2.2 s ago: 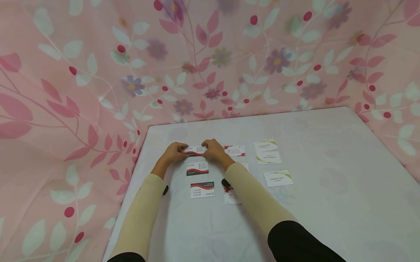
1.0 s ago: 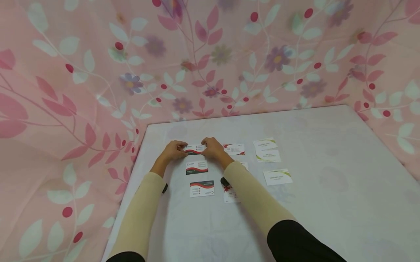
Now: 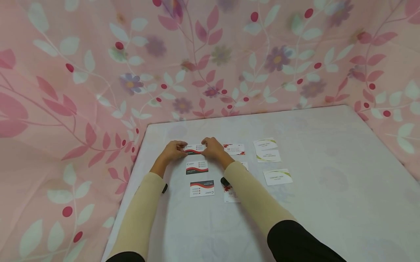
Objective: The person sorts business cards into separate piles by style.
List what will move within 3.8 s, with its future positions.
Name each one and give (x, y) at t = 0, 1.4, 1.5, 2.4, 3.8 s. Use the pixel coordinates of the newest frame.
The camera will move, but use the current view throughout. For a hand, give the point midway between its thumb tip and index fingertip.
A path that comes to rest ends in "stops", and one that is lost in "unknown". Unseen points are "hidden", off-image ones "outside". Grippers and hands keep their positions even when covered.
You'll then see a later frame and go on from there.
left hand: (186, 149) (185, 145) (184, 147) (188, 162) (190, 167)
right hand: (200, 149) (202, 147) (203, 148) (202, 160) (200, 166)

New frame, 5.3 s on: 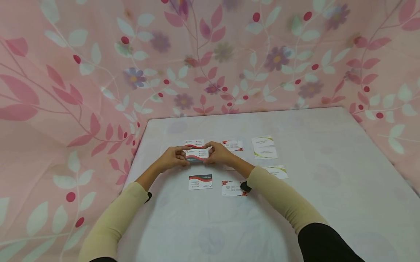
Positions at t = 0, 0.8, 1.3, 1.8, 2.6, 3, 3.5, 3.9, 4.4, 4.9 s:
white business card with red and dark wave: (198, 155) (195, 154) (194, 150) (194, 145) stops
left hand: (189, 157) (187, 156) (186, 152) (186, 146) stops
right hand: (202, 155) (200, 155) (199, 152) (198, 145) stops

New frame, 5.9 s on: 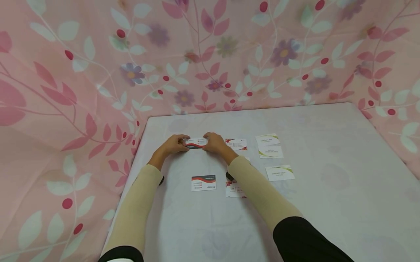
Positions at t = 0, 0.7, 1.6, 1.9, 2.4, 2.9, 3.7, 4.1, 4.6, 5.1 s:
left hand: (188, 144) (187, 144) (187, 141) (187, 143) (191, 149) (196, 164) (196, 177) (197, 182) stops
right hand: (201, 143) (201, 143) (200, 142) (201, 143) (207, 149) (207, 160) (207, 176) (207, 179) (207, 183) (208, 184)

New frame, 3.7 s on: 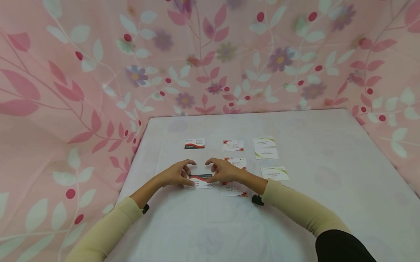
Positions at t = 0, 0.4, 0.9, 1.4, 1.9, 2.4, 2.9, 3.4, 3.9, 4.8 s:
white business card with red and dark wave: (201, 181) (201, 181) (200, 182) (201, 182) (201, 180) (200, 172) (198, 167) (197, 162) (197, 158) (195, 149)
left hand: (194, 175) (194, 179) (194, 183) (193, 182) (193, 179) (194, 174) (191, 169) (190, 165) (190, 160) (188, 149)
right hand: (204, 174) (204, 177) (204, 181) (205, 183) (206, 175) (207, 169) (202, 167) (199, 164) (200, 159) (199, 149)

